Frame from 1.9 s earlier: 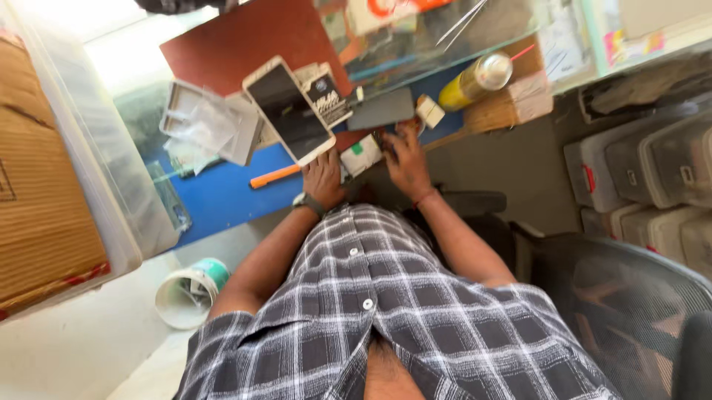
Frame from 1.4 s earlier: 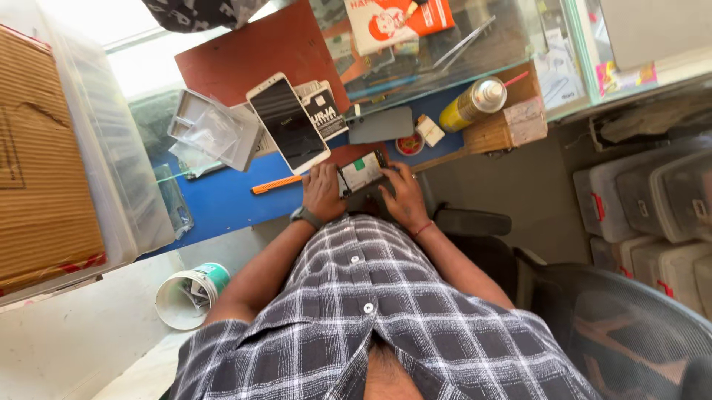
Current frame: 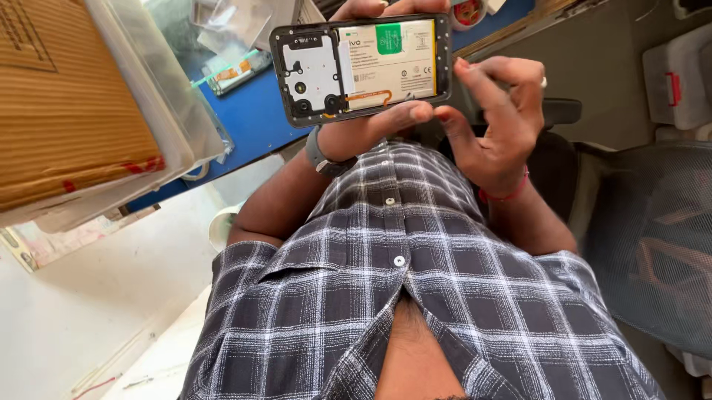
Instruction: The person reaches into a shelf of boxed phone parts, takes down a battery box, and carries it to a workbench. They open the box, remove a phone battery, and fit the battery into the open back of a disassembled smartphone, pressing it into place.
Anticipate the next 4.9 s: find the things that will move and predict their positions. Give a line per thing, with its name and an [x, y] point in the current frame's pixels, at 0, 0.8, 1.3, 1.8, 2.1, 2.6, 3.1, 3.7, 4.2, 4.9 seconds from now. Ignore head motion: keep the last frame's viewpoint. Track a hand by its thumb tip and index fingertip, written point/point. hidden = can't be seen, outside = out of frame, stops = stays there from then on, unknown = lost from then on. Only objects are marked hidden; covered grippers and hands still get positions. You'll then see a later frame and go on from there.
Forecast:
disassembled smartphone with open back: [362, 67] [400, 23] [427, 13] [434, 55] [438, 45] [426, 44] [433, 42] [443, 31] [438, 39] [408, 40]
left hand: [425, 115]/[386, 10] [413, 79]/outside [377, 55]/outside [396, 69]/[463, 22] [442, 82]/[458, 31] [444, 74]/[435, 31] [416, 64]/[455, 32] [466, 70]/outside [434, 65]/[449, 37] [343, 40]/[446, 26]
right hand: [432, 102]/[461, 58] [485, 58]/[496, 42] [605, 4]/[598, 11] outside outside outside outside outside outside outside

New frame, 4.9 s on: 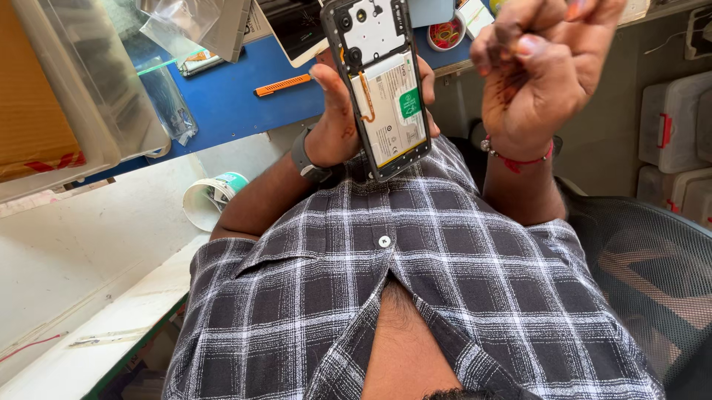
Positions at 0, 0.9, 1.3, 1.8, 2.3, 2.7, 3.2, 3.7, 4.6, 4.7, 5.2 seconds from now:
disassembled smartphone with open back: [378, 83] [397, 91] [407, 89] [415, 76] [428, 89] [455, 102] [474, 107] [470, 107] [477, 107] [471, 107] [444, 97]
left hand: [308, 77]/[423, 72] [318, 91]/[436, 85] [372, 128]/[429, 96] [416, 133]/[399, 5] [409, 120]/[445, 88] [427, 134]/[475, 110] [467, 138]/[499, 6] [465, 142]/outside [442, 127]/[502, 97] [432, 117]/[502, 99] [381, 73]/[494, 91]
right hand: [528, 37]/outside [494, 40]/[463, 40] [446, 23]/[442, 25] [442, 28]/[449, 30] [476, 29]/[477, 37] [510, 38]/[506, 32] [526, 37]/[521, 30] [521, 36]/[526, 34] [541, 53]/[540, 57] [547, 58]/[541, 63] [604, 89]/[582, 99]

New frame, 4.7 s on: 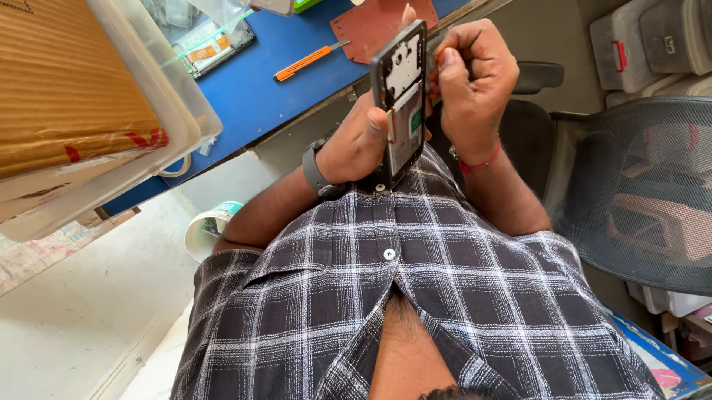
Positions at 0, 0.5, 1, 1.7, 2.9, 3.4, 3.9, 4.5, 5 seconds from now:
disassembled smartphone with open back: [400, 102] [377, 100] [385, 110] [395, 105] [376, 106] [365, 108] [284, 123] [259, 159] [311, 116]
left hand: [371, 119]/[425, 90] [316, 92]/[417, 85] [339, 116]/[413, 92] [394, 141]/[397, 62] [338, 116]/[409, 91] [277, 95]/[398, 82] [189, 125]/[319, 104] [276, 160]/[271, 142] [315, 103]/[325, 104]
right hand: [450, 48]/[446, 54] [500, 63]/[487, 75] [441, 56]/[448, 42] [421, 54]/[475, 40] [442, 70]/[480, 30] [449, 79]/[476, 69] [442, 75]/[447, 67] [399, 132]/[401, 145] [415, 297]/[431, 287]

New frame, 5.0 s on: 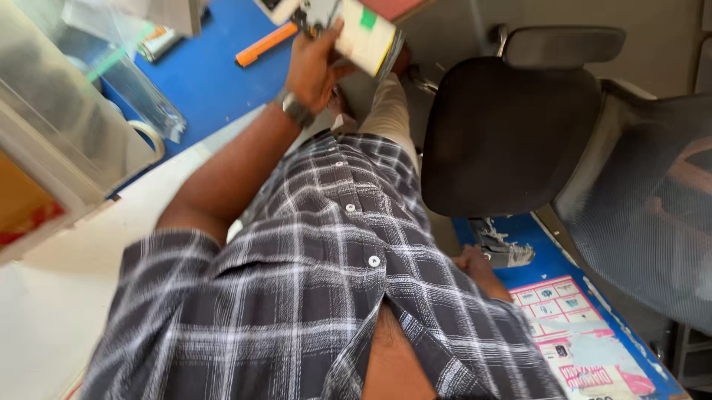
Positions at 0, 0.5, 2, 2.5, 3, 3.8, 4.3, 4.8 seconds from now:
disassembled smartphone with open back: [339, 24] hidden outside stops
wooden pull-out tray with teal mat: hidden hidden hidden hidden hidden [350, 36] [374, 34] [383, 62]
black mesh office chair: [578, 150] [578, 150] hidden [519, 105] [513, 101] [517, 101] stops
right hand: [441, 239]/[459, 229] [434, 256]/[453, 247] [458, 52]/[476, 66] [521, 106]/[532, 103] [508, 70]/[512, 59] [439, 39]/[436, 35] unknown

